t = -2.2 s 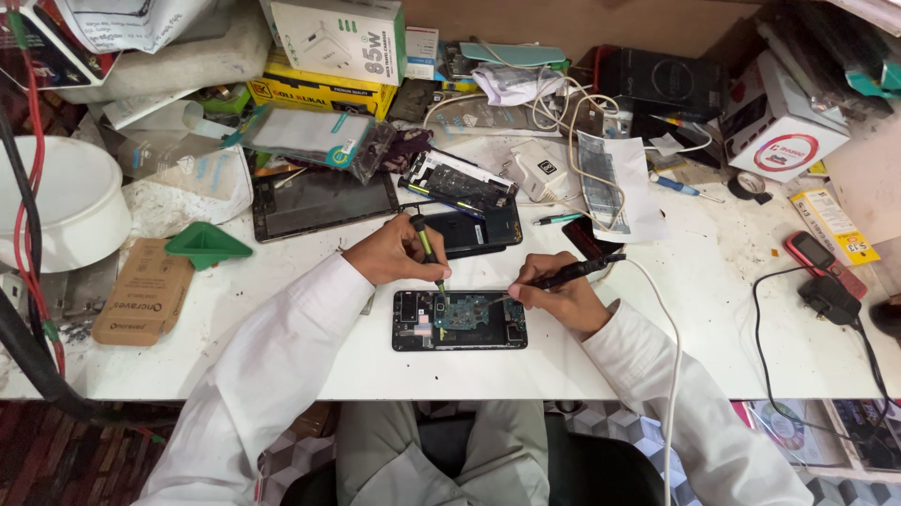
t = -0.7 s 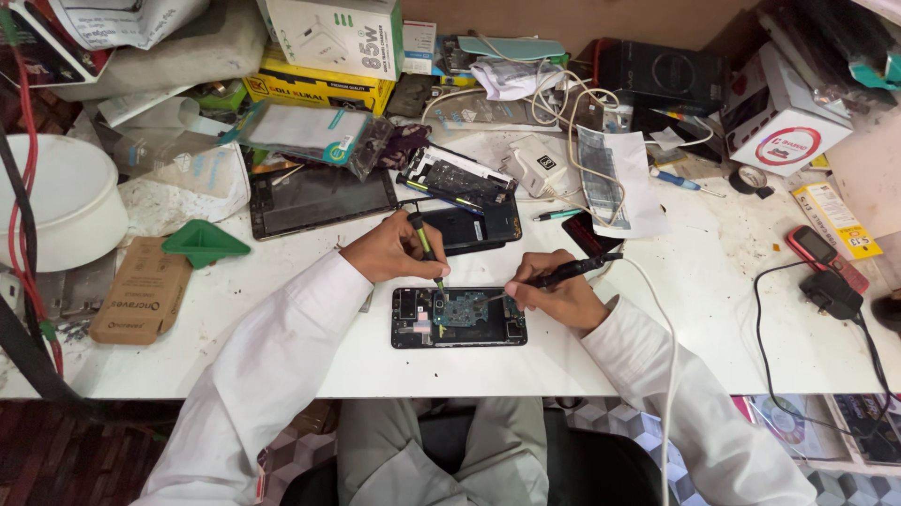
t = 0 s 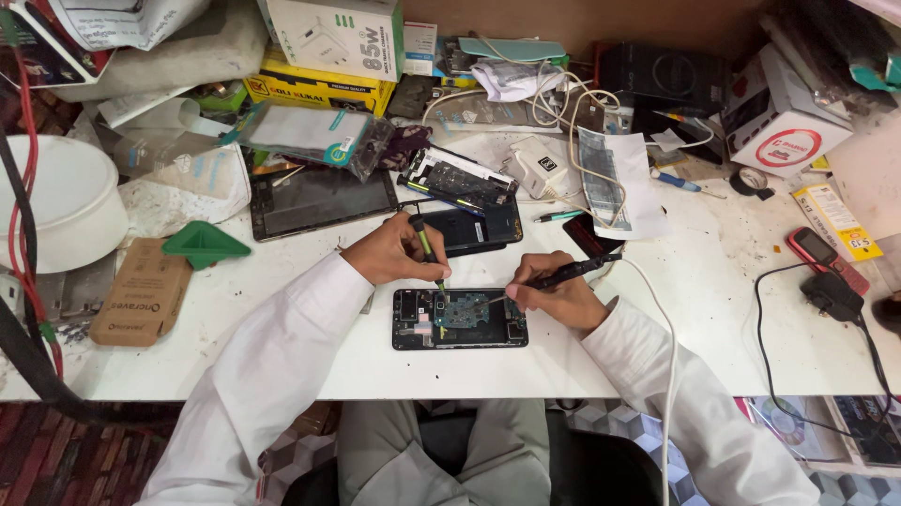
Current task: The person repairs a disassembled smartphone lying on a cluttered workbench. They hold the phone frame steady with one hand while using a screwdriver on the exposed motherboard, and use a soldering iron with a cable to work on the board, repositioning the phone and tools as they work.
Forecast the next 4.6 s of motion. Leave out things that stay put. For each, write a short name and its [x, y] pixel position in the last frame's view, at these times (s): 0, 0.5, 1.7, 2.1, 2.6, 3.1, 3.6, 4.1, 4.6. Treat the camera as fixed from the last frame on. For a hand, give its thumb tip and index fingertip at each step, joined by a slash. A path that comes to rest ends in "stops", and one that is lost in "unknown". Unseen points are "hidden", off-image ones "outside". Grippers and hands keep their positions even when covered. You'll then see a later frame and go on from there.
left hand: [446, 276]/[427, 248] [444, 280]/[431, 255] [446, 276]/[428, 252] [447, 276]/[426, 243] [446, 276]/[423, 251] [444, 275]/[419, 247] [445, 277]/[430, 273] [444, 279]/[431, 274] [444, 278]/[417, 268]

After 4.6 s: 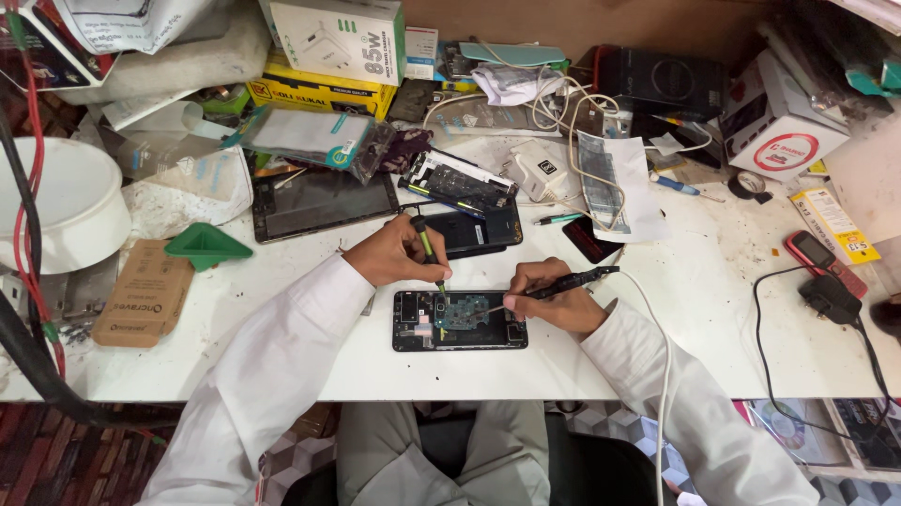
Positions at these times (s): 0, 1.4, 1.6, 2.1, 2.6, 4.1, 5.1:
left hand: [444, 280]/[417, 271] [445, 281]/[430, 277] [445, 281]/[430, 275] [445, 281]/[432, 276] [445, 280]/[424, 252] [447, 285]/[439, 279] [445, 285]/[437, 279]

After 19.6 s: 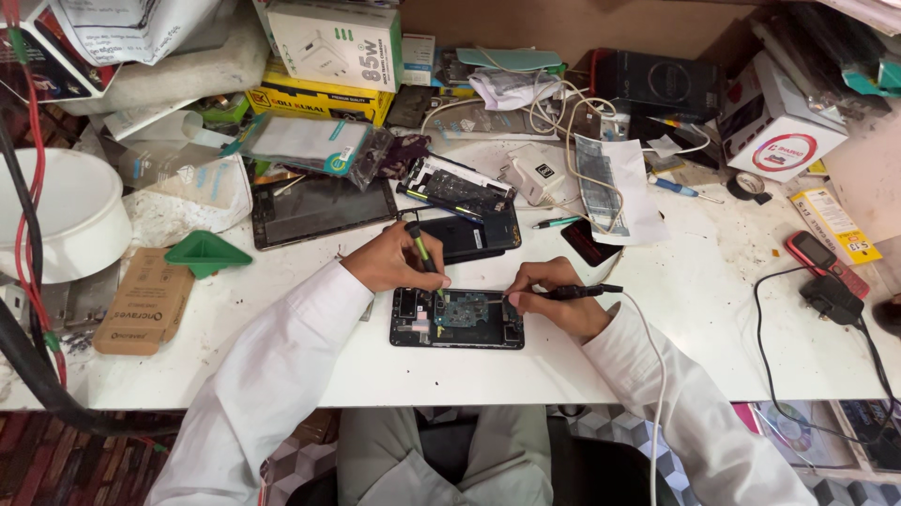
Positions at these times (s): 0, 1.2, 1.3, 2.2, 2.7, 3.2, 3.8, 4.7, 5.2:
black soldering iron with white cable: [562, 292] [562, 292] [564, 291] [565, 291] [595, 280] [675, 264] [630, 268] [585, 287] [575, 292]
green and black screwdriver: [424, 254] [424, 254] [423, 253] [425, 253] [448, 235] [580, 279] [587, 238] stops
green and black screwdriver: [422, 197] [422, 197] [422, 197] [422, 197] [422, 197] [422, 197] [420, 194] [412, 170] [441, 247]
left hand: [445, 288]/[434, 281] [444, 288]/[433, 282] [445, 287]/[434, 281] [446, 288]/[435, 282] [474, 265]/[469, 257] [577, 298]/[602, 283] [429, 192]/[440, 186] [414, 184]/[414, 166] [447, 253]/[442, 248]
right hand: [517, 301]/[518, 304] [517, 300]/[519, 304] [518, 299]/[521, 304] [518, 300]/[522, 305] [556, 271]/[554, 271] [642, 238]/[638, 236] [603, 254]/[596, 252] [539, 289]/[539, 290] [528, 298]/[528, 302]

